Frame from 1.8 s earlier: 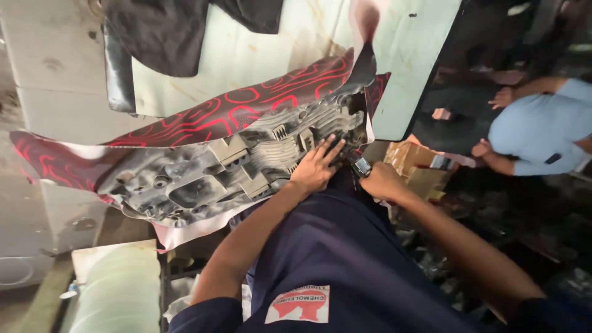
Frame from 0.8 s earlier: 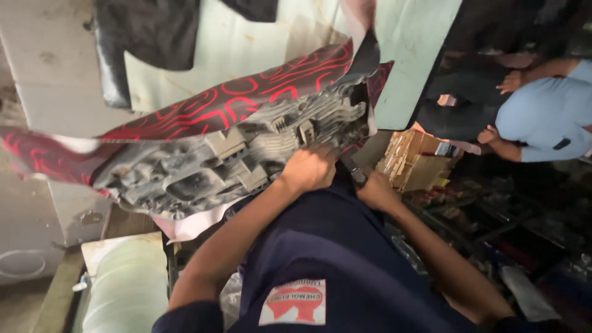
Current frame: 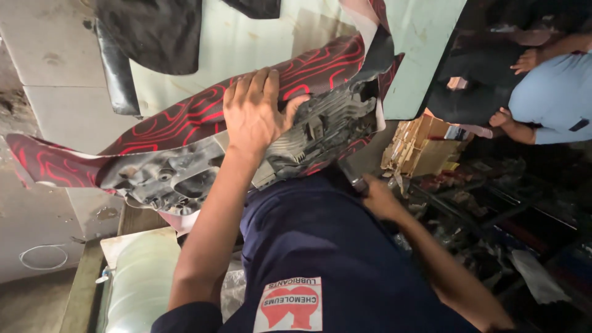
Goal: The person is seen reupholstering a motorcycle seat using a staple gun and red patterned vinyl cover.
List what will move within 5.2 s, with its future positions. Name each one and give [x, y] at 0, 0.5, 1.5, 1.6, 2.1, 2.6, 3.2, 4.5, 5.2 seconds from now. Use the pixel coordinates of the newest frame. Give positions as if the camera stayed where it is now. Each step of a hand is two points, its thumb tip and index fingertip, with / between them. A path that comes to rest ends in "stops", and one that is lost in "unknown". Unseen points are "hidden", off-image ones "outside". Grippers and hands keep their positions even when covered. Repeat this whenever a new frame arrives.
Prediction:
motorcycle seat with red patterned vinyl cover: [222, 143] [285, 109] [300, 74] [301, 74] [302, 110] [274, 129] [439, 36] [362, 137] [367, 142]
metal staple gun: [354, 179] [333, 173] [323, 169] [321, 166] [404, 110] [399, 62] stops
left hand: [307, 96]/[273, 72] [316, 97]/[285, 68] [332, 80]/[298, 48] [329, 79]/[297, 48] [315, 33]/[286, 30] [266, 82]/[250, 74] [359, 111]/[336, 62] [247, 120]/[238, 99] [261, 86]/[237, 97]
right hand: [358, 196]/[358, 176] [334, 183]/[339, 171] [326, 181]/[333, 164] [327, 180]/[333, 164] [400, 126]/[412, 115] [317, 180]/[305, 166] outside [289, 103]/[301, 90] [288, 87]/[309, 90]

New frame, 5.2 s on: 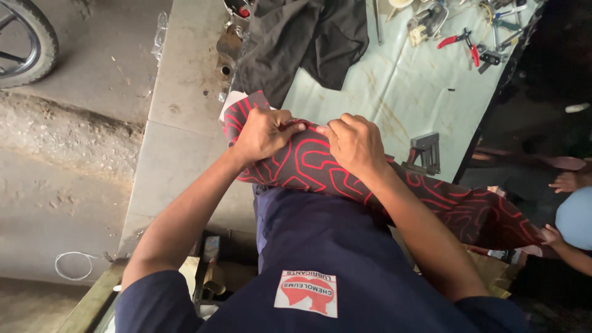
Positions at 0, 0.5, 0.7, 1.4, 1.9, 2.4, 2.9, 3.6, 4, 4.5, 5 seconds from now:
motorcycle seat with red patterned vinyl cover: [370, 180] [359, 176] [356, 177] [364, 158] [368, 169] [360, 171] [367, 162] [364, 157] [359, 170] [368, 169] [377, 179]
left hand: [302, 124]/[285, 128] [301, 123]/[291, 128] [300, 131]/[284, 127] [324, 186]/[311, 127] [317, 177]/[303, 136] [319, 160]/[297, 140] [311, 158]/[307, 143] [316, 146]/[311, 142] [313, 149]/[303, 146] [335, 191]/[337, 150] [334, 189]/[333, 165]
right hand: [320, 128]/[334, 133] [315, 129]/[324, 138] [313, 137]/[318, 143] [315, 153]/[322, 134] [311, 143]/[327, 135] [340, 170]/[343, 159] [329, 164]/[332, 146] [333, 150]/[338, 151] [325, 155]/[331, 165] [335, 156]/[332, 160] [397, 231]/[401, 200]

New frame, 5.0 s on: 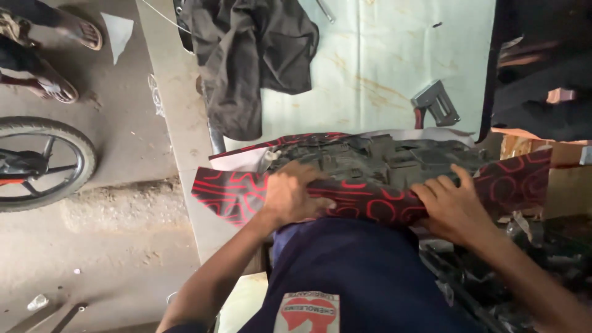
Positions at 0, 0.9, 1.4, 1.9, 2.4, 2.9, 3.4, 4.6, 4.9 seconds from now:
motorcycle seat with red patterned vinyl cover: [375, 176] [375, 120] [375, 125] [381, 141] [384, 143] [383, 138] [382, 141] [384, 145] [388, 143]
metal staple gun: [435, 104] [435, 104] [434, 134] [407, 211] [401, 206] [403, 216] [397, 206] [401, 232] [392, 228]
left hand: [331, 207]/[322, 182] [379, 210]/[376, 203] [376, 212]/[377, 203] [378, 222]/[379, 210] [376, 219]/[379, 208] [377, 219]/[377, 199] [373, 214]/[374, 195] [376, 228]/[378, 197] [373, 227]/[378, 199]
right hand: [417, 219]/[412, 185] [420, 128]/[458, 107] [429, 150]/[446, 132] [409, 230]/[407, 210] [399, 217]/[409, 211] [410, 236]/[407, 221] [397, 219]/[404, 215] [409, 248]/[403, 224] [404, 242]/[398, 226]

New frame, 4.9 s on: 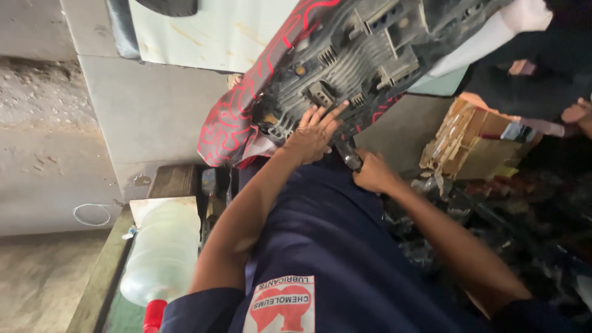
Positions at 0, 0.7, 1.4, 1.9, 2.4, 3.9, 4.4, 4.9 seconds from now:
motorcycle seat with red patterned vinyl cover: [365, 56] [373, 37] [397, 8] outside outside [386, 119] [382, 112] [379, 121]
metal staple gun: [349, 154] [392, 160] [509, 68] stops
left hand: [329, 151]/[341, 121] [338, 148]/[348, 129] [336, 151]/[334, 147] [336, 153]/[331, 156] [304, 133]/[292, 128] [283, 132]/[281, 135] [286, 109]/[285, 114] [292, 108]/[286, 118]
right hand: [358, 169]/[354, 154] [387, 170]/[391, 177] [420, 72]/[426, 51] [431, 57]/outside [447, 39]/outside [295, 99]/[289, 104] [288, 101]/[285, 95] [293, 114]/[286, 111]

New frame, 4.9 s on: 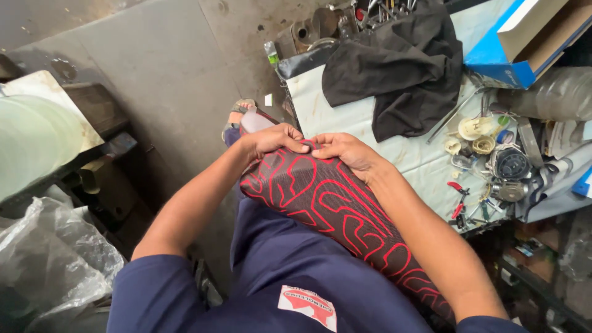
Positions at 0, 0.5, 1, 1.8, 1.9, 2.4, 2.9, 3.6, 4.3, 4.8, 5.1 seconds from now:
motorcycle seat with red patterned vinyl cover: [356, 217] [355, 222] [357, 225] [414, 233] [438, 217] [387, 145] [387, 137] [396, 135] [397, 124] [397, 126] [404, 126]
metal staple gun: [430, 261] [430, 261] [430, 261] [430, 261] [430, 261] [430, 261] [430, 261] [430, 261] [409, 245] [341, 252] [342, 248]
left hand: [307, 149]/[294, 150] [323, 171]/[306, 142] [351, 204]/[311, 173] [335, 229]/[322, 195] [321, 241]/[303, 211] [348, 259]/[340, 242] [346, 244]/[337, 237] [348, 255]/[350, 247] [360, 227]/[397, 187] stops
right hand: [316, 152]/[307, 146] [316, 159]/[310, 141] [316, 163]/[308, 149] [416, 291]/[440, 271] [444, 280]/[458, 262] [454, 169]/[463, 175] [448, 171]/[451, 175] [433, 200]/[447, 190] [390, 226]/[411, 246] [336, 267]/[339, 255] [327, 251]/[342, 242]

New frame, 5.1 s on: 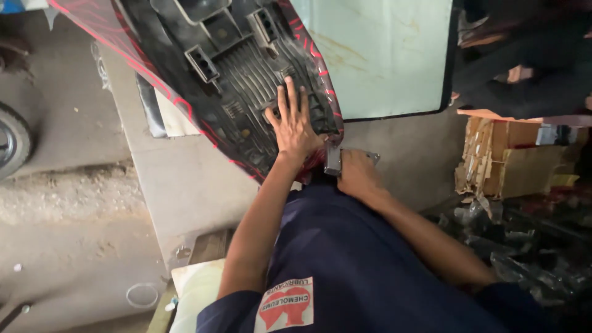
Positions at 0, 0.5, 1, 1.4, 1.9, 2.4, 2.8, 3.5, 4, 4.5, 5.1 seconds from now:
motorcycle seat with red patterned vinyl cover: [236, 60] [240, 52] [237, 56] [236, 55] [238, 58] [236, 62] [240, 61] [240, 55] [251, 57] [241, 57] [254, 66]
metal staple gun: [342, 160] [346, 154] [342, 151] [344, 159] [351, 143] [351, 141] [355, 132] [362, 126] [349, 119] [375, 128] [375, 89]
left hand: [329, 136]/[301, 87] [312, 139]/[307, 92] [313, 152]/[303, 101] [313, 150]/[303, 97] [311, 139]/[304, 96] [313, 154]/[299, 101] [308, 150]/[299, 99] [308, 148]/[301, 97] [313, 147]/[303, 96] [305, 150]/[301, 100] [325, 129]/[306, 86]
right hand: [340, 172]/[342, 153] [336, 159]/[344, 153] [330, 155]/[337, 151] [351, 169]/[351, 151] [357, 155]/[358, 139] [362, 157]/[361, 140] [367, 143]/[360, 128] [377, 139]/[364, 121] [367, 126]/[360, 116] [389, 138]/[381, 124] [366, 113]/[378, 83]

